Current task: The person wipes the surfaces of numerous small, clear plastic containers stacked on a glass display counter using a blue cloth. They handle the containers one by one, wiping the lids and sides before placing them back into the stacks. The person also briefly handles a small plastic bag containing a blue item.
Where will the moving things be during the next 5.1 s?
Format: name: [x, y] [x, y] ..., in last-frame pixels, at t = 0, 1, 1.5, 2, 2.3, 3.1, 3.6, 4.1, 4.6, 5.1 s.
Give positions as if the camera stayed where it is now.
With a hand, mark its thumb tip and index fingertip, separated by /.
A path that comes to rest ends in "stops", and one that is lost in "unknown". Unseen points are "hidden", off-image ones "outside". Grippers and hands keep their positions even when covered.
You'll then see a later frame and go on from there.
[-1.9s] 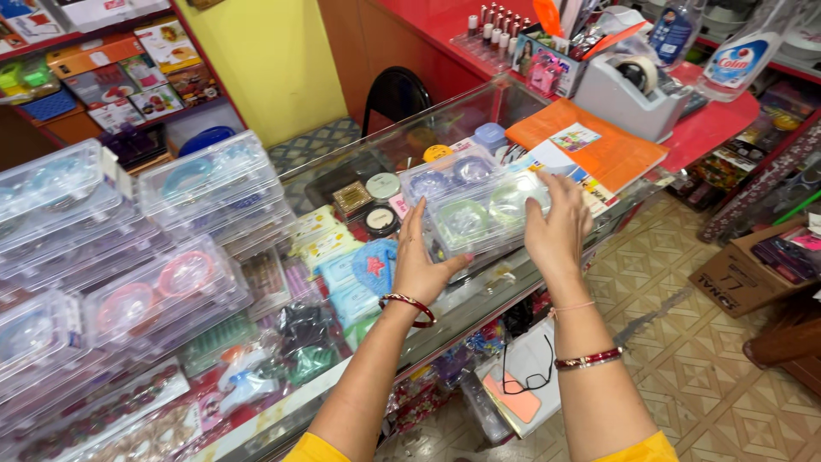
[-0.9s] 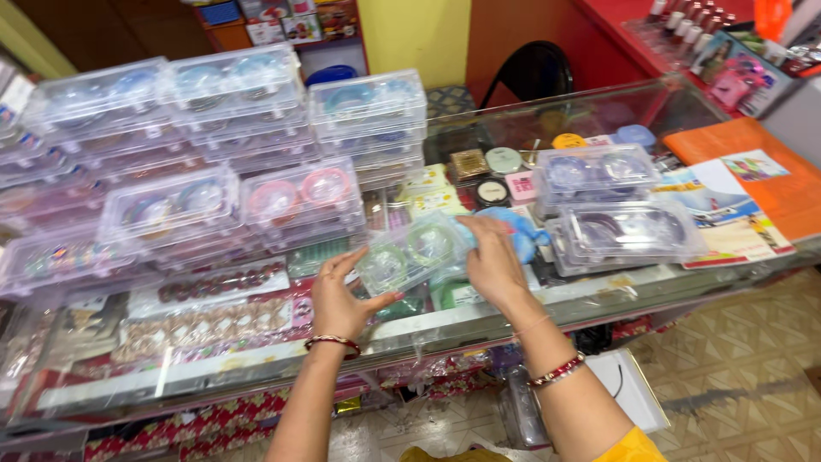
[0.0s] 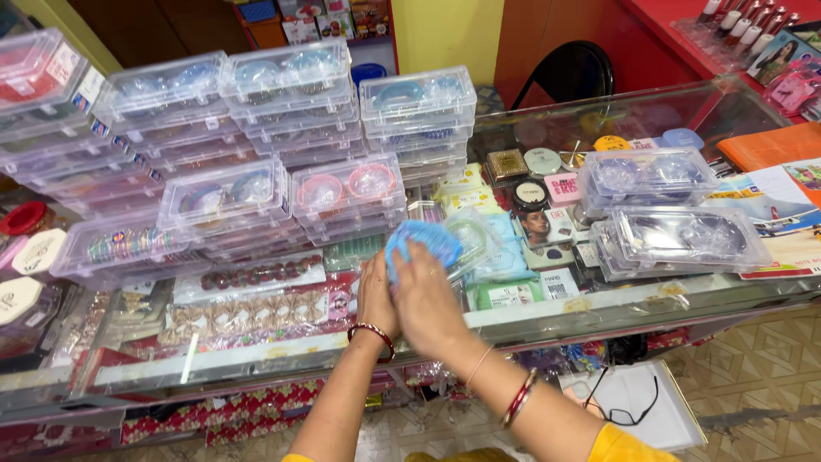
clear box of green bangles: [449, 249] [428, 256] [443, 250] [443, 248] [434, 263] [444, 265] [447, 264] [444, 267] [448, 264] [453, 262]
blue cloth: [425, 244] [468, 227] [475, 224] [492, 227] [452, 215] [481, 234] [484, 240] [466, 240] [477, 237] [513, 271]
left hand: [409, 282]/[390, 242] [426, 299]/[386, 246] [434, 299]/[390, 243] [439, 272]/[397, 233] [418, 282]/[422, 249] [436, 308]/[388, 239] [439, 309]/[375, 231] [438, 308]/[375, 231] [439, 308]/[380, 234] [441, 308]/[385, 236]
right hand: [401, 287]/[399, 251] [427, 251]/[434, 216] [457, 232]/[462, 202] [498, 220]/[504, 193] [453, 226]/[451, 196] [445, 250]/[451, 220] [453, 243]/[458, 219] [444, 238]/[451, 222] [490, 238]/[491, 215] [517, 278]/[515, 248]

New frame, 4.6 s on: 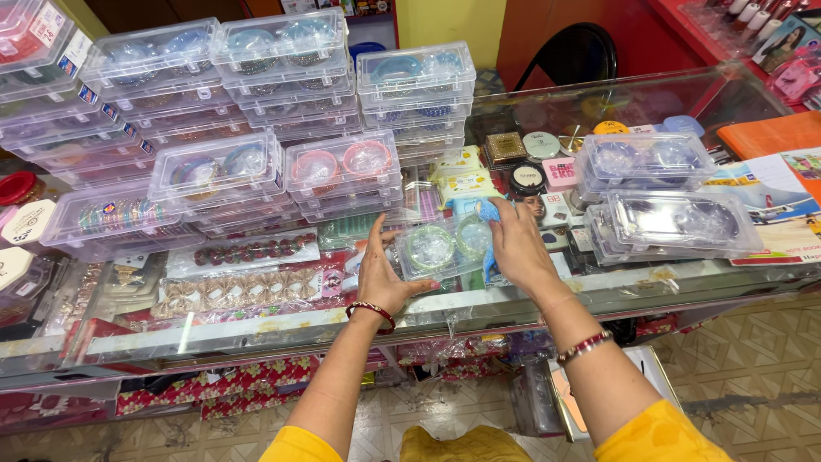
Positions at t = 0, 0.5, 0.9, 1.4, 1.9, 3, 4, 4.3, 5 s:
clear box of green bangles: [449, 246] [453, 244] [449, 232] [394, 176] [359, 155] [329, 156] stops
blue cloth: [480, 221] [514, 255] [556, 250] [556, 250] [556, 250] [556, 250] [556, 250] [556, 250] [509, 200]
clear box of lavender-blue bangles: [645, 157] [645, 157] [645, 157] [645, 157] [645, 157] [645, 157] [641, 146] [545, 143] [442, 217]
left hand: [439, 290]/[383, 214] [441, 290]/[388, 217] [429, 262]/[381, 220] [286, 179]/[322, 184] [271, 179]/[289, 178] [486, 162]/[487, 140] [598, 118]/[592, 125] [504, 165]/[466, 140] [456, 264]/[387, 228]
right hand: [492, 222]/[494, 199] [518, 262]/[517, 232] [515, 259]/[523, 192] [445, 168]/[450, 171] [408, 143]/[419, 140] [544, 156]/[555, 130] [706, 148]/[712, 132] [614, 152]/[612, 120] [508, 210]/[515, 177]

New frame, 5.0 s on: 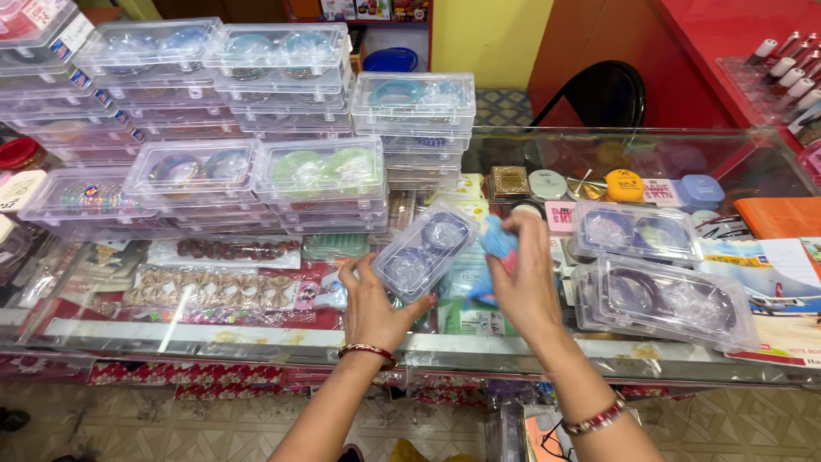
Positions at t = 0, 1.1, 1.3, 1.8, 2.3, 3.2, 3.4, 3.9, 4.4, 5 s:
blue cloth: [495, 250] [446, 237] [460, 228] [459, 232] [464, 234] [436, 242] [469, 234] [470, 238] [474, 231] [489, 235]
clear box of lavender-blue bangles: [426, 252] [406, 261] [414, 258] [409, 258] [416, 254] [402, 256] [420, 252] [419, 251] [432, 261] [447, 264]
left hand: [432, 304]/[368, 253] [403, 301]/[373, 242] [404, 302]/[374, 243] [400, 298]/[371, 241] [401, 298]/[372, 240] [396, 293]/[372, 237] [402, 299]/[373, 237] [403, 299]/[374, 237] [416, 276]/[380, 235] [430, 288]/[429, 245]
right hand: [495, 258]/[507, 225] [418, 265]/[407, 228] [423, 247]/[427, 211] [420, 245]/[424, 206] [427, 251]/[432, 213] [403, 264]/[400, 230] [437, 243]/[446, 208] [448, 246]/[455, 212] [478, 254]/[478, 216] [482, 239]/[473, 223]

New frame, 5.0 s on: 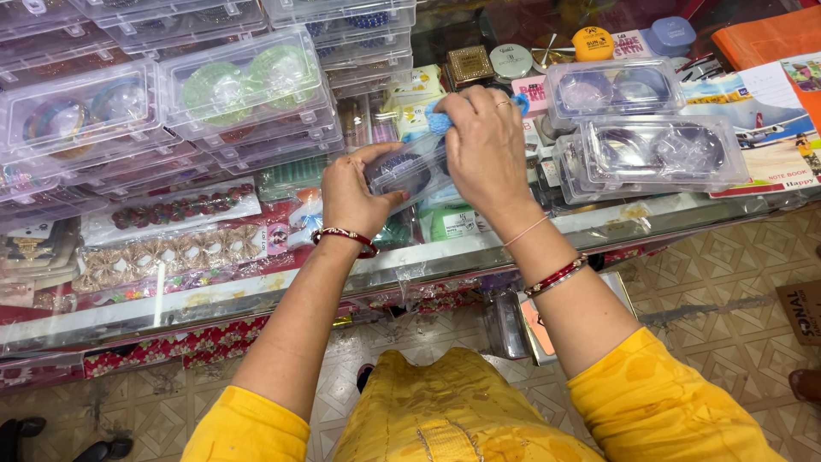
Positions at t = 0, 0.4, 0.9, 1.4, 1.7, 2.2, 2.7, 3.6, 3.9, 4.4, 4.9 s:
blue cloth: [462, 118] [476, 103] [482, 101] [478, 108] [486, 133] [484, 132] [413, 164] [455, 147] [471, 152] [451, 114] [343, 55]
clear box of lavender-blue bangles: [421, 164] [419, 162] [421, 161] [421, 167] [429, 164] [434, 185] [440, 177] [427, 184] [420, 182] [357, 113] [262, 49]
left hand: [407, 197]/[395, 148] [405, 195]/[392, 148] [406, 194]/[395, 147] [403, 196]/[395, 150] [404, 194]/[404, 154] [436, 239]/[393, 154] [386, 213]/[345, 135] [413, 234]/[364, 160] [408, 235]/[367, 161] [313, 165]/[250, 68] [200, 94]/[185, 29]
right hand: [454, 126]/[440, 109] [457, 132]/[441, 113] [470, 128]/[447, 109] [474, 137]/[450, 121] [505, 138]/[484, 118] [498, 143]/[484, 121] [377, 211]/[368, 169] [444, 158]/[445, 127] [460, 150]/[482, 119] [415, 132]/[427, 74] [316, 69]/[320, 11]

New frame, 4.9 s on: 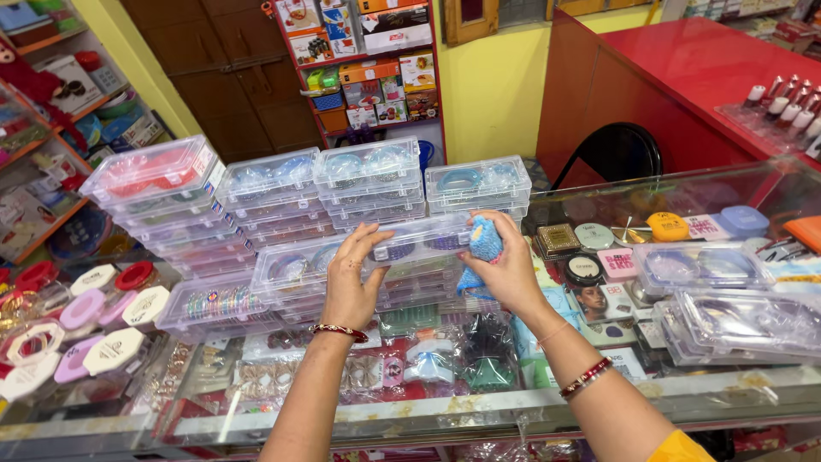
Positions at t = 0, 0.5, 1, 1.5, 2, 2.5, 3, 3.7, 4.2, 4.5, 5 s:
blue cloth: [482, 246] [467, 243] [486, 244] [542, 259] [799, 309] [682, 295] [569, 291] [537, 308] [526, 323] [526, 313] [514, 307]
clear box of lavender-blue bangles: [421, 240] [414, 234] [398, 235] [388, 237] stops
clear box of dark purple bangles: [750, 321] [750, 321] [750, 321] [750, 321] [762, 316] [660, 301] [536, 318] [522, 328] [505, 333] [499, 327] [502, 327]
left hand: [387, 270]/[390, 234] [389, 272]/[386, 237] [376, 270]/[379, 233] [468, 266]/[469, 223] [722, 363]/[712, 268] [637, 346]/[611, 268] [523, 365]/[488, 298] [511, 372]/[474, 307] [505, 382]/[474, 311] [510, 374]/[476, 307] [509, 366]/[466, 303]
right hand: [462, 254]/[470, 222] [451, 256]/[456, 222] [469, 259]/[477, 221] [523, 275]/[536, 234] [786, 303]/outside [689, 287]/[725, 265] [565, 287]/[586, 259] [538, 308]/[540, 287] [502, 348]/[504, 307] [501, 330]/[506, 293] [494, 321]/[491, 289]

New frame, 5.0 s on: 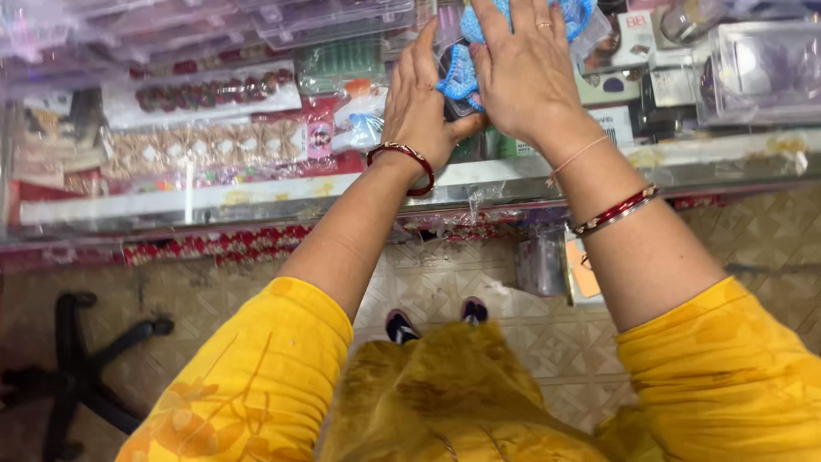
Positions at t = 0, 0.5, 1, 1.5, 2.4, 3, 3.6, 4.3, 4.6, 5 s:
blue cloth: [507, 32] [517, 20] [526, 8] outside [601, 35] [586, 42] [588, 32] [604, 15] outside outside
clear box of dark purple bangles: [481, 67] [499, 55] [536, 39] [528, 44] [537, 37] [531, 43] [535, 35] outside outside outside
left hand: [478, 127]/[429, 22] [484, 118]/[435, 26] [480, 116]/[443, 26] [475, 119]/[454, 23] [479, 116]/[451, 15] [470, 119]/[449, 19] [487, 122]/[446, 18] [510, 106]/outside [524, 63]/outside [533, 40]/outside

